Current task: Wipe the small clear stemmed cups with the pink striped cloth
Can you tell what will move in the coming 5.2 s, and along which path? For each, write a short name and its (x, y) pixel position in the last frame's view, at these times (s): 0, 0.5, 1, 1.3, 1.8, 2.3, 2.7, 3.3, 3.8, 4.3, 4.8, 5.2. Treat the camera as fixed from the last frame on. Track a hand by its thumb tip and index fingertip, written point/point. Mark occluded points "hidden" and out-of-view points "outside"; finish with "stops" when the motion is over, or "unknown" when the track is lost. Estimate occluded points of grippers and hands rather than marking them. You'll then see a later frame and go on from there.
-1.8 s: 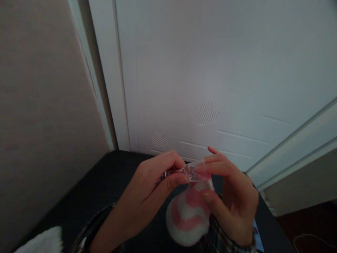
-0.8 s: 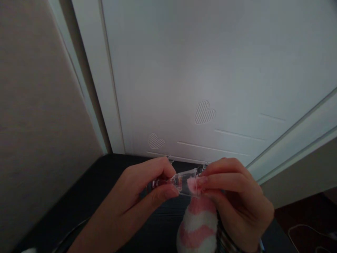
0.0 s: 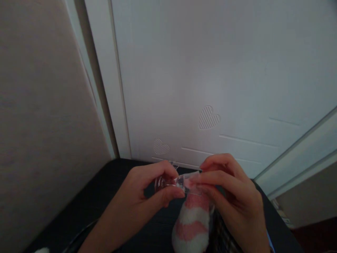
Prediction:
small clear stemmed cup: (179, 183) (178, 177) (176, 175) (179, 174) (176, 171) (177, 168) (179, 170) (178, 168) (177, 168) (175, 167) (176, 169) (179, 170)
pink and white striped cloth: (193, 219) (183, 208) (182, 210) (187, 202) (186, 200) (186, 199) (185, 203) (187, 204) (192, 201) (194, 197) (192, 199) (190, 199)
left hand: (185, 186)/(178, 193) (179, 178)/(175, 180) (175, 177)/(173, 178) (179, 177)/(176, 176) (175, 173)/(180, 165) (170, 169)/(181, 163) (174, 170)/(184, 165) (173, 170)/(182, 163) (174, 170)/(180, 164) (173, 169)/(179, 164) (174, 170)/(180, 164) (177, 173)/(183, 167)
right hand: (200, 180)/(192, 183) (196, 187)/(183, 178) (183, 195)/(182, 180) (191, 179)/(186, 178) (192, 177)/(185, 176) (192, 179)/(186, 173) (194, 179)/(190, 173) (196, 180)/(192, 173) (201, 177)/(194, 170) (203, 176)/(203, 156) (201, 175)/(196, 172) (199, 177)/(196, 172)

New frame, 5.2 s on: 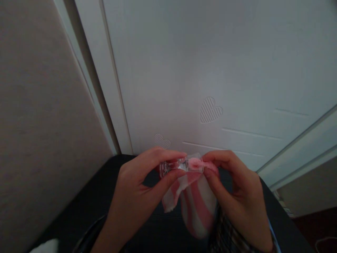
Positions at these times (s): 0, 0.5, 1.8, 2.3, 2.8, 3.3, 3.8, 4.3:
pink and white striped cloth: (194, 195) (195, 205) (194, 207) (195, 202) (197, 197) (196, 200) (197, 201) (200, 202)
left hand: (179, 169)/(185, 162) (178, 166)/(184, 160) (185, 173)/(189, 168) (181, 169)/(183, 162) (178, 165)/(180, 157) (179, 166)/(181, 158) (180, 169)/(184, 160) (181, 167)/(181, 162)
right hand: (203, 172)/(200, 167) (202, 176)/(191, 170) (206, 181)/(194, 177) (204, 179)/(193, 174) (207, 177)/(196, 170) stops

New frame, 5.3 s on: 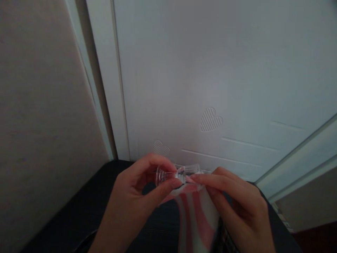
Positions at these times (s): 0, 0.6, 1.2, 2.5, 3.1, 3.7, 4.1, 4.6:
small clear stemmed cup: (180, 176) (180, 175) (182, 178) (181, 176) (180, 174) (179, 177) (174, 173) (170, 169)
pink and white striped cloth: (196, 214) (200, 206) (194, 215) (193, 212) (198, 213) (189, 214) (196, 214) (183, 208)
left hand: (182, 177)/(174, 175) (186, 175)/(180, 175) (187, 178)/(183, 177) (187, 177)/(181, 175) (185, 175)/(180, 172) (182, 176)/(179, 174) (177, 171)/(174, 169) (173, 168)/(168, 168)
right hand: (207, 186)/(191, 184) (215, 181)/(209, 174) (202, 186)/(191, 187) (204, 185)/(192, 185) (205, 184)/(194, 180) (200, 185)/(189, 183) (205, 177)/(203, 173) (191, 182)/(179, 179)

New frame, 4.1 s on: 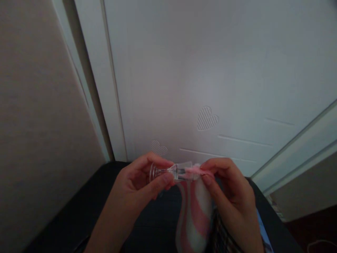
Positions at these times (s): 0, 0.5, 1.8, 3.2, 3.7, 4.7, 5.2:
small clear stemmed cup: (173, 172) (168, 169) (170, 174) (176, 178) (180, 174) (177, 183) (189, 183)
pink and white striped cloth: (195, 211) (183, 206) (181, 216) (193, 207) (203, 187) (204, 188) (200, 195)
left hand: (176, 170)/(173, 168) (171, 167)/(166, 168) (171, 171)/(164, 174) (175, 178)/(176, 178) (179, 174)/(179, 176) (185, 176)/(186, 186) (187, 180)/(192, 195)
right hand: (203, 175)/(201, 171) (190, 181)/(178, 178) (183, 197)/(179, 178) (194, 184)/(182, 179) (205, 170)/(196, 159) (209, 172)/(197, 162) (213, 179)/(206, 167)

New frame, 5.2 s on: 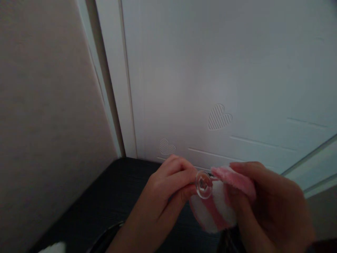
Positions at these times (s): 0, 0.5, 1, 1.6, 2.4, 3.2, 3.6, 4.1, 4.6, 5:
small clear stemmed cup: (202, 186) (191, 181) (189, 184) (176, 185) (197, 196) (187, 183) (185, 188) (186, 170) (183, 174) (190, 176)
pink and white striped cloth: (217, 201) (205, 206) (201, 207) (201, 204) (201, 221) (191, 207) (185, 219) (199, 204) (202, 197) (205, 204)
left hand: (200, 183)/(207, 200) (195, 178)/(203, 179) (192, 180)/(196, 187) (192, 185)/(181, 185) (213, 198)/(198, 195) (197, 178)/(196, 184) (197, 182)/(196, 193) (199, 179)/(196, 167) (196, 177)/(196, 172) (198, 180)/(199, 174)
right hand: (231, 185)/(226, 169) (213, 190)/(196, 184) (209, 192)/(189, 188) (207, 173)/(192, 168) (197, 171)/(201, 177) (201, 172)/(197, 178) (189, 198)/(184, 179) (195, 184)/(192, 177) (200, 187)/(195, 168) (194, 185)/(192, 179)

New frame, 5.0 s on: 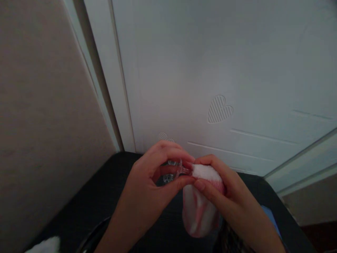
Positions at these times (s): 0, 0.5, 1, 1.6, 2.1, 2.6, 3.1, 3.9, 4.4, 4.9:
small clear stemmed cup: (186, 171) (197, 166) (197, 174) (201, 170) (194, 167) (187, 174) (180, 166) (183, 168) (182, 168) (193, 172)
pink and white striped cloth: (202, 198) (207, 195) (208, 201) (209, 202) (207, 199) (204, 196) (208, 187) (204, 184) (202, 184) (207, 193)
left hand: (195, 175)/(196, 168) (196, 169)/(195, 163) (199, 180)/(206, 177) (199, 175)/(202, 163) (197, 172)/(202, 160) (192, 178)/(199, 171) (190, 170)/(191, 167) (189, 170)/(193, 167) (185, 168)/(193, 166) (193, 174)/(198, 174)
right hand: (191, 180)/(189, 174) (204, 173)/(202, 177) (202, 169)/(203, 178) (201, 183)/(203, 190) (194, 178)/(195, 183) (195, 182)/(197, 165) (197, 178)/(204, 149) (200, 177)/(190, 164) (191, 180)/(193, 154) (212, 157)/(207, 176)

